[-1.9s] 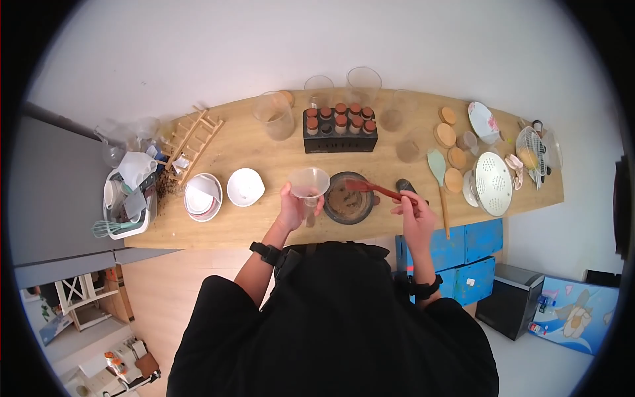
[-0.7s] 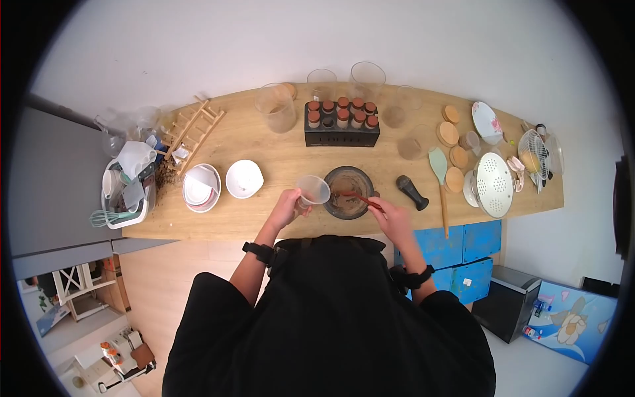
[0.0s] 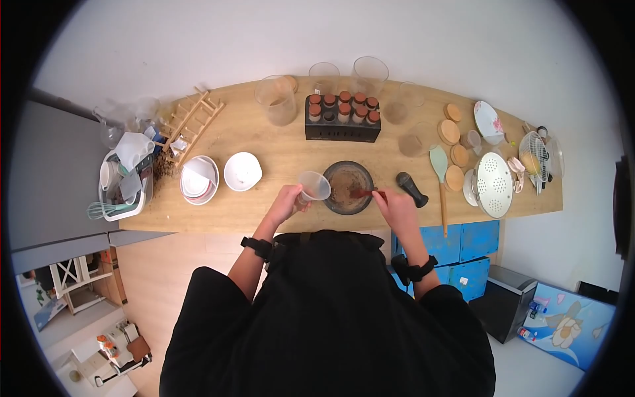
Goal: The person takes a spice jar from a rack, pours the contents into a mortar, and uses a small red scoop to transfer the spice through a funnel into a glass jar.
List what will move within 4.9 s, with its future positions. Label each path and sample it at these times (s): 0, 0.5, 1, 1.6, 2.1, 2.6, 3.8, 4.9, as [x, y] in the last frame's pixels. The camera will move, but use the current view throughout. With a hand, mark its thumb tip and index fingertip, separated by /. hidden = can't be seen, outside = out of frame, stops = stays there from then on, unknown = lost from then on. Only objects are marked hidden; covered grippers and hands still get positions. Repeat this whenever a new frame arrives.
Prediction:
translucent plastic funnel with small glass jar: [313, 187] [313, 187] [314, 187] [330, 190] [314, 188] [312, 193] [313, 189] [318, 190]
small red scoop: [370, 193] [370, 188] [364, 194] [358, 203] [378, 191] [362, 192] [358, 195] [373, 191]
left hand: [299, 183]/[312, 198] [302, 185]/[310, 195] [306, 189]/[306, 197] [318, 194]/[324, 193] [303, 188]/[311, 197] [302, 193]/[307, 201] [302, 189]/[310, 197] [308, 190]/[311, 197]
right hand: [375, 193]/[381, 191] [380, 192]/[384, 190] [387, 195]/[384, 195] [377, 214]/[375, 203] [388, 196]/[389, 189] [387, 191]/[380, 190] [363, 208]/[363, 198] [405, 194]/[396, 194]

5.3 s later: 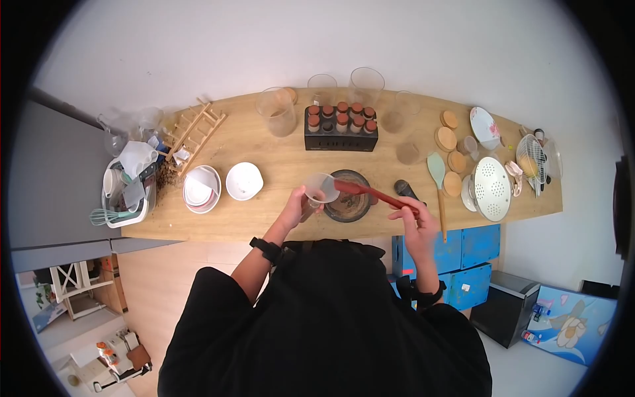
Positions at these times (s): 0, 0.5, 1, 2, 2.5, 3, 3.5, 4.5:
translucent plastic funnel with small glass jar: [321, 190] [319, 191] [310, 194] [321, 192] [319, 189] [323, 188] [316, 187] [306, 197]
small red scoop: [374, 194] [355, 203] [359, 199] [368, 198] [359, 204] [385, 189] [365, 199] [359, 203]
left hand: [306, 184]/[322, 202] [302, 194]/[318, 195] [298, 194]/[308, 203] [306, 184]/[321, 200] [306, 194]/[319, 191] [305, 190]/[326, 188] [302, 187]/[315, 192] [294, 197]/[305, 202]
right hand: [400, 210]/[398, 199] [361, 209]/[361, 201] [381, 197]/[377, 198] [393, 213]/[389, 203] [376, 227]/[377, 213] [416, 212]/[413, 199] [370, 211]/[373, 200] [384, 201]/[377, 202]

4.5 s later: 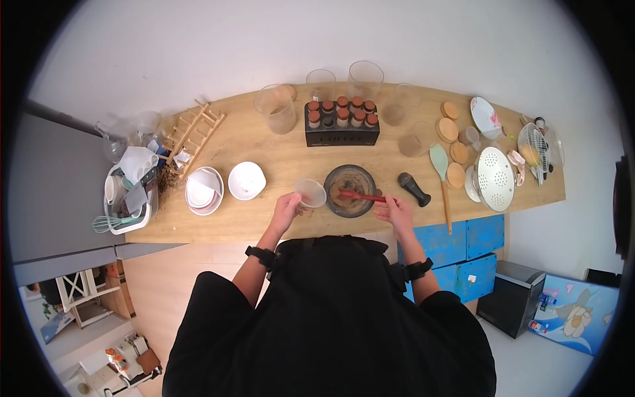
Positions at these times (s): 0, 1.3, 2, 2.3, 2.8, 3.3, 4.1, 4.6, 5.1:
translucent plastic funnel with small glass jar: [310, 194] [317, 191] [316, 195] [319, 194] [325, 189] [335, 192] [313, 199] stops
left hand: [298, 194]/[309, 199] [302, 189]/[317, 198] [303, 193]/[315, 202] [308, 194]/[314, 200] [315, 187]/[331, 197] [323, 193]/[330, 195] [301, 196]/[309, 205] stops
right hand: [388, 195]/[382, 196] [384, 188]/[384, 189] [387, 194]/[382, 194] [399, 196]/[390, 198] [399, 213]/[399, 202] [385, 219]/[385, 208] [379, 192]/[382, 186] [367, 200]/[367, 191] [369, 203]/[370, 194]

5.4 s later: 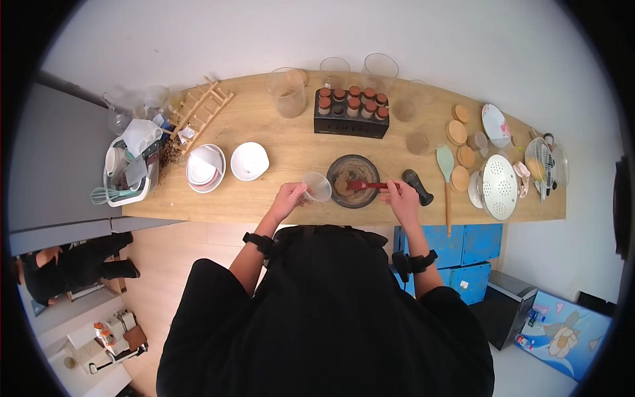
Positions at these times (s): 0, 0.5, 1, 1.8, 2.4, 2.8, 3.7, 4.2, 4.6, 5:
translucent plastic funnel with small glass jar: [316, 188] [319, 185] [337, 182] [331, 183] [319, 183] [317, 183] [336, 186] [309, 157] [320, 173] [316, 187]
small red scoop: [370, 185] [374, 188] [369, 189] [378, 183] [382, 188] [365, 190] [365, 192] [386, 172] [369, 181] [363, 183]
left hand: [305, 183]/[312, 194] [308, 183]/[313, 191] [324, 184]/[333, 182] [321, 184]/[327, 185] [307, 182]/[316, 189] [304, 181]/[313, 189] [323, 182]/[330, 186] [289, 146]/[326, 167] [300, 163]/[319, 177] [302, 181]/[313, 193]
right hand: [388, 183]/[386, 182] [402, 189]/[394, 190] [388, 204]/[384, 193] [395, 201]/[396, 190] [389, 193]/[392, 186] [392, 190]/[384, 190] [386, 209]/[382, 199] [424, 198]/[420, 185] [376, 195]/[378, 185] [370, 193]/[371, 185]

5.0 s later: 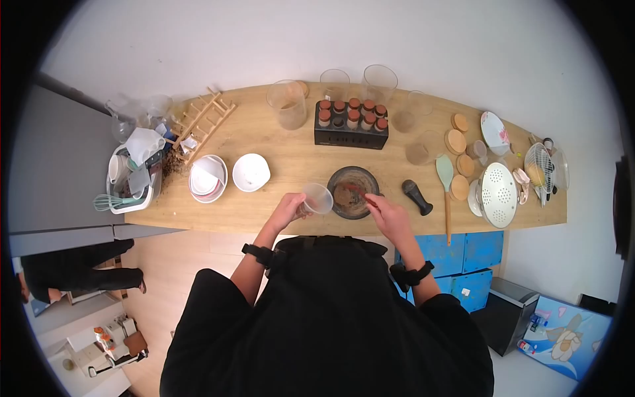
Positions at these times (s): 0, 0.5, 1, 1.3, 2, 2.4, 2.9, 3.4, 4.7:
translucent plastic funnel with small glass jar: [316, 198] [316, 199] [321, 194] [334, 192] [321, 192] [324, 194] [325, 191] [326, 189] [336, 195]
small red scoop: [362, 195] [367, 198] [375, 197] [363, 203] [366, 190] [360, 202] [366, 200] [379, 199] [369, 209]
left hand: [303, 193]/[314, 205] [304, 195]/[313, 207] [309, 192]/[315, 199] [319, 191]/[330, 191] [305, 191]/[319, 195] [314, 201]/[317, 190] [321, 204]/[316, 186] [320, 201]/[315, 186] [329, 209]/[328, 186]
right hand: [369, 205]/[370, 197] [392, 195]/[384, 197] [407, 201]/[397, 201] [380, 220]/[378, 208] [373, 204]/[375, 195] [368, 213]/[370, 205] [392, 200]/[384, 200] [409, 205]/[401, 203] [395, 230]/[390, 218]

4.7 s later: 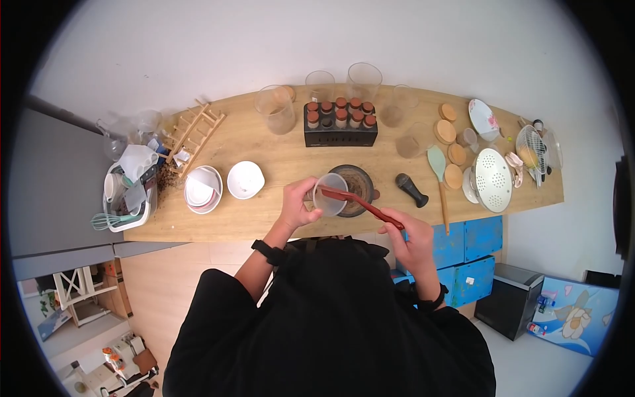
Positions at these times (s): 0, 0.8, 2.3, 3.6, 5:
translucent plastic funnel with small glass jar: [330, 194] [304, 192] [304, 190] [306, 196] [330, 199]
small red scoop: [363, 203] [360, 189] [353, 184] [360, 195] [355, 205]
left hand: [324, 207]/[321, 185] [293, 196]/[299, 194] [295, 194]/[302, 196] [296, 199]/[302, 201] [318, 203]/[323, 196]
right hand: [391, 222]/[385, 210] [366, 198]/[369, 188] [361, 190]/[362, 184] [384, 192]/[378, 194] [371, 219]/[372, 208]

